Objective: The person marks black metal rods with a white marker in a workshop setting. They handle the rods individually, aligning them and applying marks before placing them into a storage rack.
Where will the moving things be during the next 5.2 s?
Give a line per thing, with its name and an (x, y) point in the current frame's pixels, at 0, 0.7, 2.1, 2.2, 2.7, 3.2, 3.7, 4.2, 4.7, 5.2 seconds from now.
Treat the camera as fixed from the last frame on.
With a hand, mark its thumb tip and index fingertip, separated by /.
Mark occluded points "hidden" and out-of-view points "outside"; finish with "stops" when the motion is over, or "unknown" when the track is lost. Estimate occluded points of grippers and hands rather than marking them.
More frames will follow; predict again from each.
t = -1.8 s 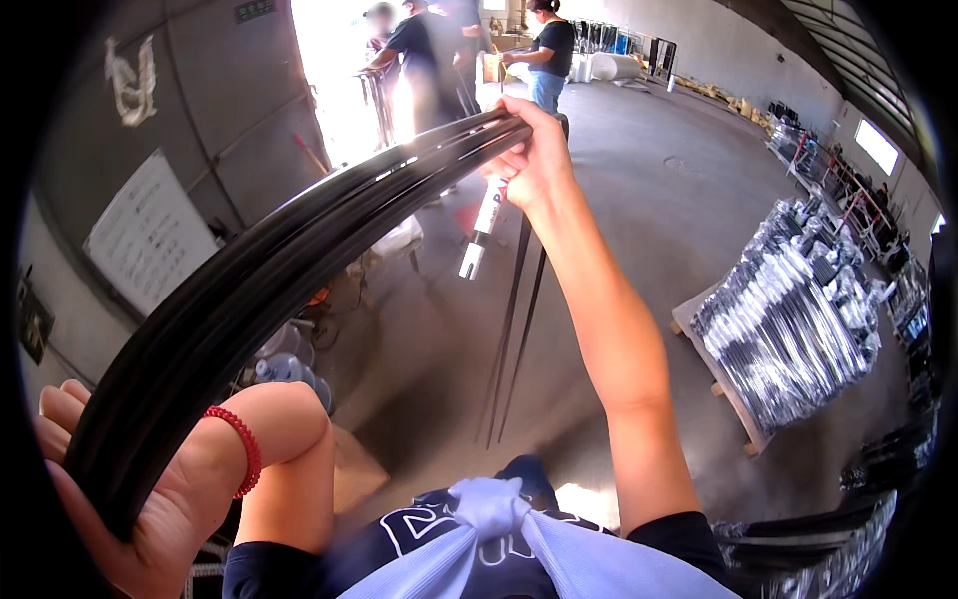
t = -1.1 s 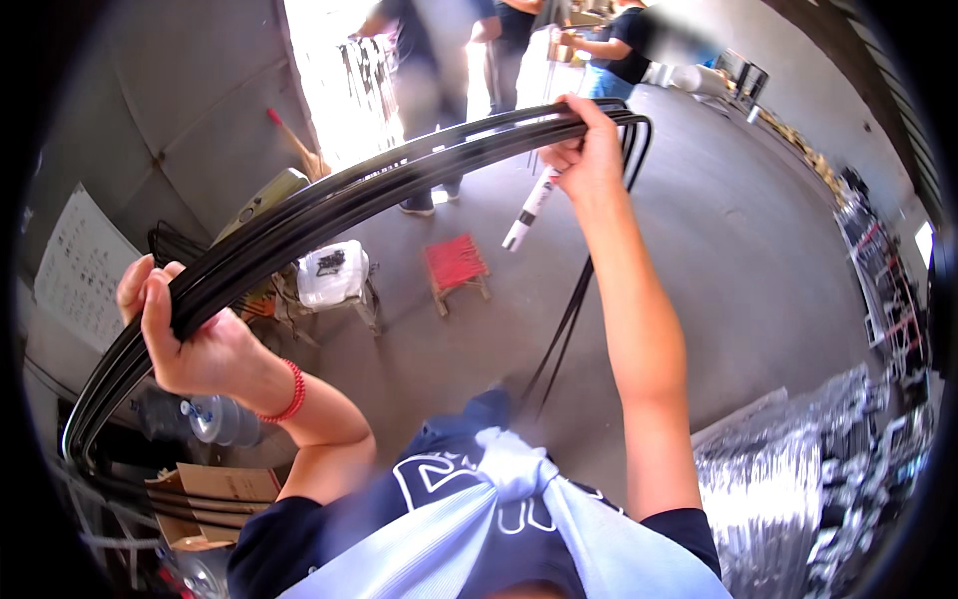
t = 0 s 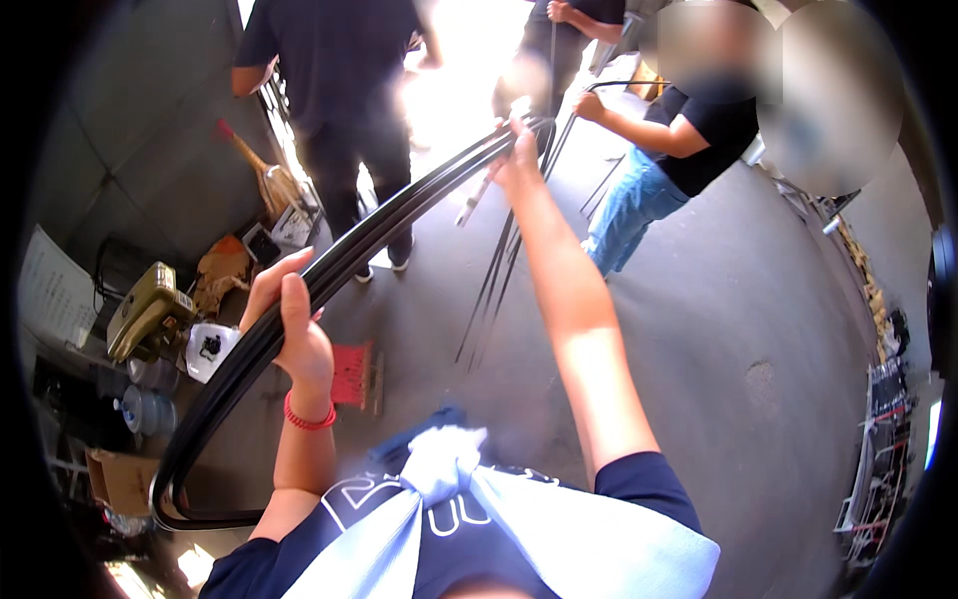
bundle of bent black metal rods: (374, 232) (442, 149) (530, 149) (533, 156) (565, 178) (567, 177) (577, 176) (581, 177) (565, 181) (550, 188)
white paint marker: (479, 192) (490, 132) (541, 152) (544, 154) (576, 173) (605, 163) (626, 154) (626, 155) (607, 176) (584, 200)
white marker cap: (463, 216) (483, 146) (536, 164) (540, 165) (569, 168) (602, 172) (630, 162) (629, 164) (610, 185) (588, 209)
left hand: (289, 272)/(298, 252) (442, 128)/(441, 118) (526, 184)/(508, 179) (531, 190)/(516, 183) (569, 214)/(555, 200) (566, 217)/(560, 204) (574, 218)/(571, 196) (574, 221)/(573, 199) (566, 202)/(547, 201) (565, 184)/(553, 174)
right hand: (515, 114)/(500, 126) (513, 79)/(505, 88) (553, 93)/(542, 97) (552, 106)/(541, 112) (571, 156)/(560, 159) (596, 136)/(587, 132) (598, 129)/(590, 122) (600, 132)/(591, 119) (598, 157)/(592, 162) (560, 163)/(551, 175)

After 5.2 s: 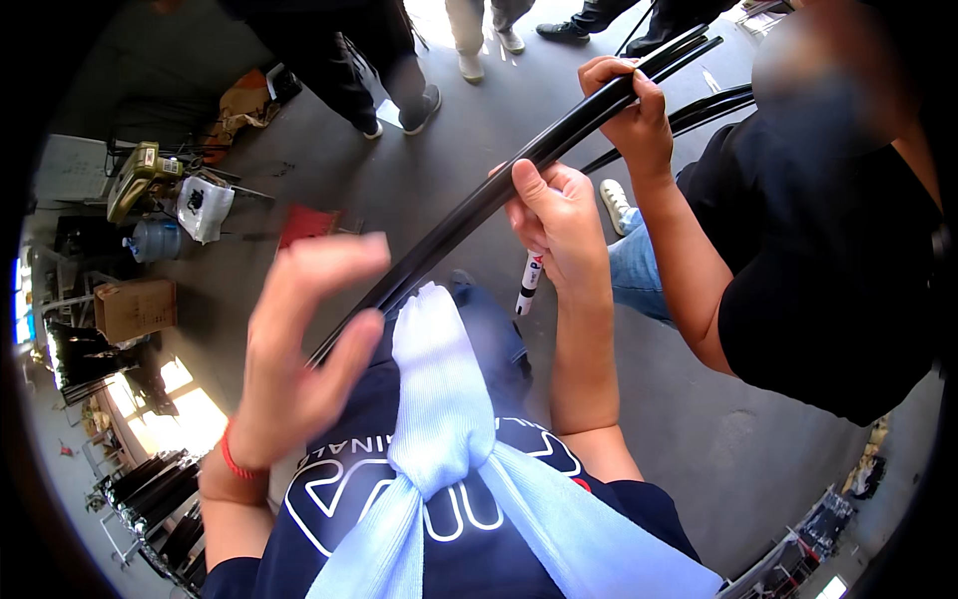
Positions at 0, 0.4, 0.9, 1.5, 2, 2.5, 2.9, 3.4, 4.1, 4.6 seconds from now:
bundle of bent black metal rods: (464, 219) (463, 193) (507, 208) (550, 205) (545, 205) (522, 218) (538, 203) (541, 194) (518, 152) (547, 130)
single bent black metal rod: hidden hidden (522, 241) (564, 239) (559, 239) (548, 249) (561, 238) (562, 228) (540, 193) (564, 165)
white paint marker: (531, 276) (521, 253) (552, 282) (675, 282) (683, 259) (690, 245) (695, 235) (634, 291) (600, 322) (619, 240)
white marker cap: (522, 304) (514, 277) (536, 302) (668, 298) hidden hidden hidden hidden (565, 346) (581, 262)
left hand: (383, 323)/(386, 266) (427, 249)/(417, 251) (446, 288)/(438, 303) (477, 292)/(469, 311) (482, 284)/(468, 300) (484, 285)/(473, 297) (483, 292)/(477, 292) (493, 274)/(486, 283) (481, 223)/(480, 235) (466, 208)/(487, 221)
right hand: (521, 159)/(496, 177) (512, 147)/(490, 168) (560, 197)/(534, 219) (685, 206)/(688, 154) (662, 237)/(656, 184) (693, 222)/(690, 165) (680, 220)/(678, 168) (622, 271)/(611, 203) (671, 232)/(646, 210) (693, 154)/(662, 188)

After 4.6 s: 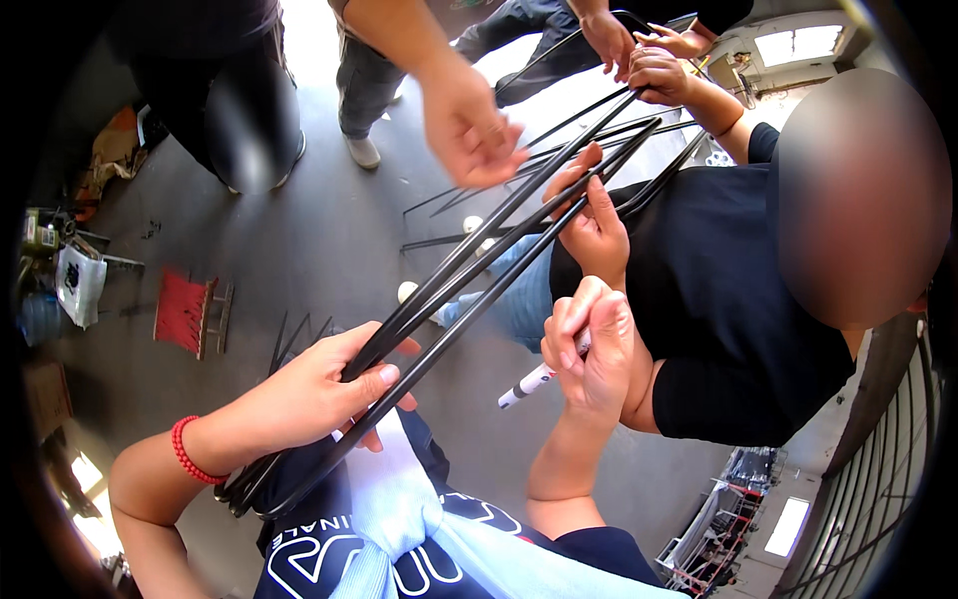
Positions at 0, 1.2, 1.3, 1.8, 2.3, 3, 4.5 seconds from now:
single bent black metal rod: (482, 304) (605, 183) (634, 211) (576, 253) (416, 269) (361, 438) (381, 444)
white paint marker: (539, 376) (418, 367) (427, 389) (638, 313) (624, 241) (442, 407) (500, 412)
white marker cap: (509, 398) (387, 423) (399, 440) (600, 340) (603, 274) (410, 420) (465, 427)
left hand: (401, 366)/(409, 356) (144, 401)/(182, 315) (369, 244)/(371, 205) (496, 304)/(474, 343) (170, 481)/(179, 489) (160, 527)/(160, 515) (153, 510)/(155, 504)
right hand: (605, 297)/(573, 323) (505, 178)/(451, 223) (490, 226)/(441, 269) (724, 223)/(692, 215) (659, 123)/(643, 132) (521, 349)/(495, 355) (550, 367)/(542, 351)

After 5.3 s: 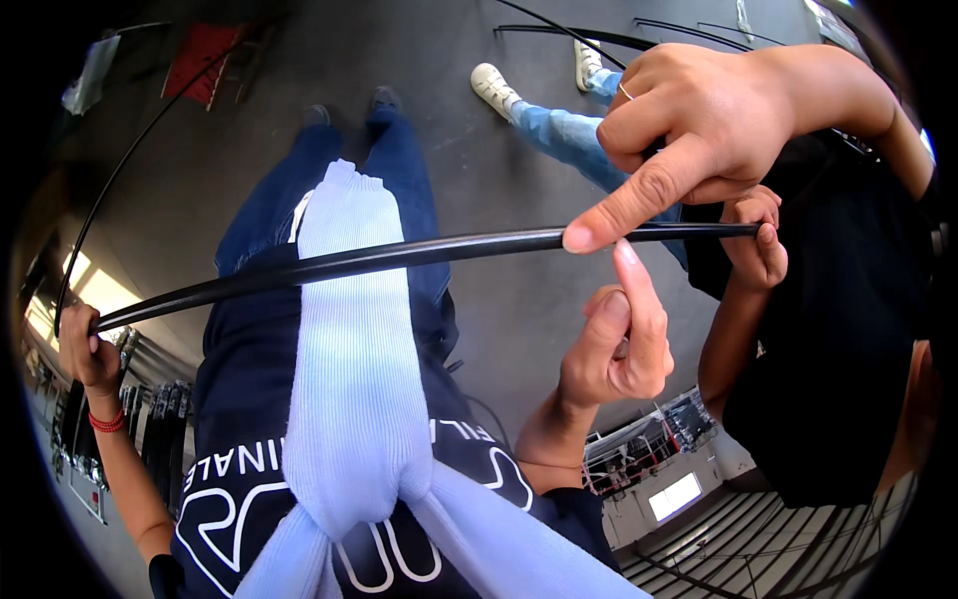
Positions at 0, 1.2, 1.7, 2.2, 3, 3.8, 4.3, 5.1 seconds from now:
single bent black metal rod: (427, 250) (391, 199) (460, 172) (239, 230) (354, 151) hidden hidden hidden
white paint marker: (620, 349) (517, 365) (683, 322) (691, 308) (701, 287) hidden hidden (211, 432)
left hand: (84, 320)/(88, 304) (88, 311)/(92, 290) (90, 312)/(94, 282) (108, 292)/(92, 293) (96, 290)/(80, 303) unknown
right hand: (622, 286)/(627, 249) (476, 292)/(524, 232) (691, 272)/(748, 245) (707, 235)/(745, 201) (714, 237)/(759, 214) (483, 197)/(480, 163) (321, 472)/(358, 464) unknown

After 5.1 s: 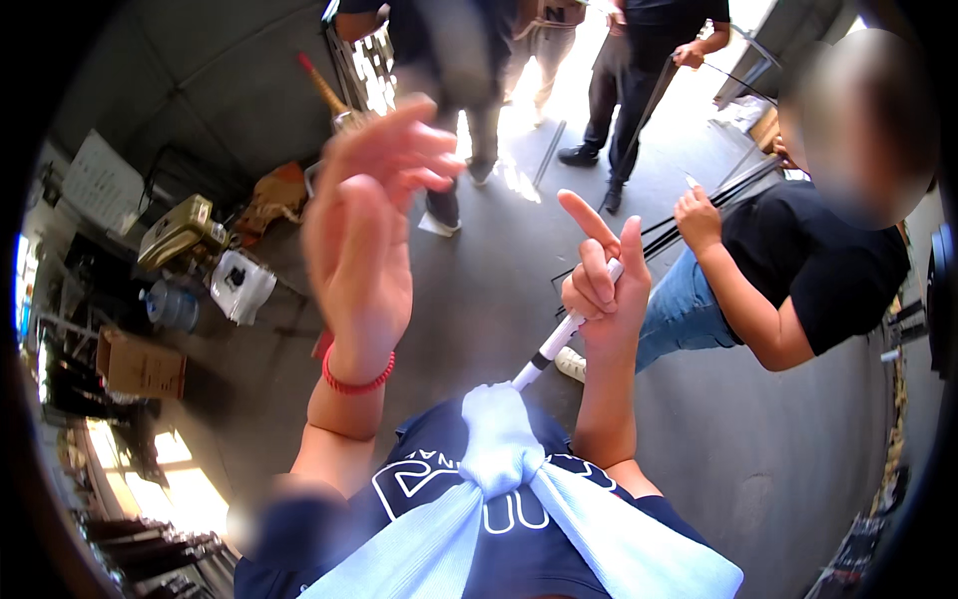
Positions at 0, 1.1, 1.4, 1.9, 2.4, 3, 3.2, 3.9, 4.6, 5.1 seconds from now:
white paint marker: (566, 328) (182, 503) (144, 496) (104, 496) (79, 463) (81, 480) (69, 461) hidden hidden hidden
white marker cap: (525, 377) (197, 527) (151, 513) (109, 511) (94, 498) (83, 489) hidden hidden hidden hidden
left hand: (334, 204)/(387, 112) (200, 525)/(208, 517) (150, 512)/(157, 510) (151, 540)/(151, 537) (81, 472)/(82, 469) (83, 484)/(83, 484) (69, 465)/(70, 465) (62, 455)/(63, 455) unknown
right hand: (641, 217)/(563, 195) (167, 504)/(173, 506) (136, 498)/(147, 506) (104, 498)/(107, 502) (82, 472)/(83, 472) (77, 474)/(79, 474) (66, 454)/(67, 455) unknown

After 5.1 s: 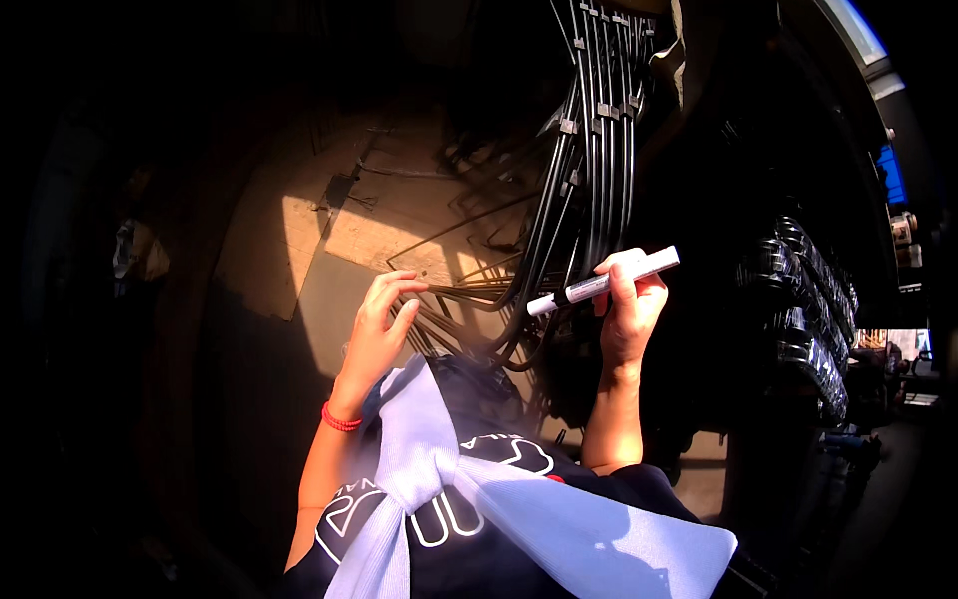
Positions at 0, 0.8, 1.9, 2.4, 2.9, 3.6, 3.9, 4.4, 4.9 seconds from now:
white paint marker: (605, 282) (445, 257) hidden (586, 113) (571, 100) outside outside outside outside
white marker cap: (540, 305) hidden hidden hidden hidden outside outside outside outside
left hand: (416, 305)/(420, 290) (324, 180)/(339, 181) (538, 21)/(570, 9) (555, 3)/outside outside outside outside outside outside
right hand: (616, 265)/(602, 274) (440, 232)/(447, 231) (583, 112)/(609, 96) (581, 116)/(607, 106) (577, 111)/(607, 93) outside outside outside outside

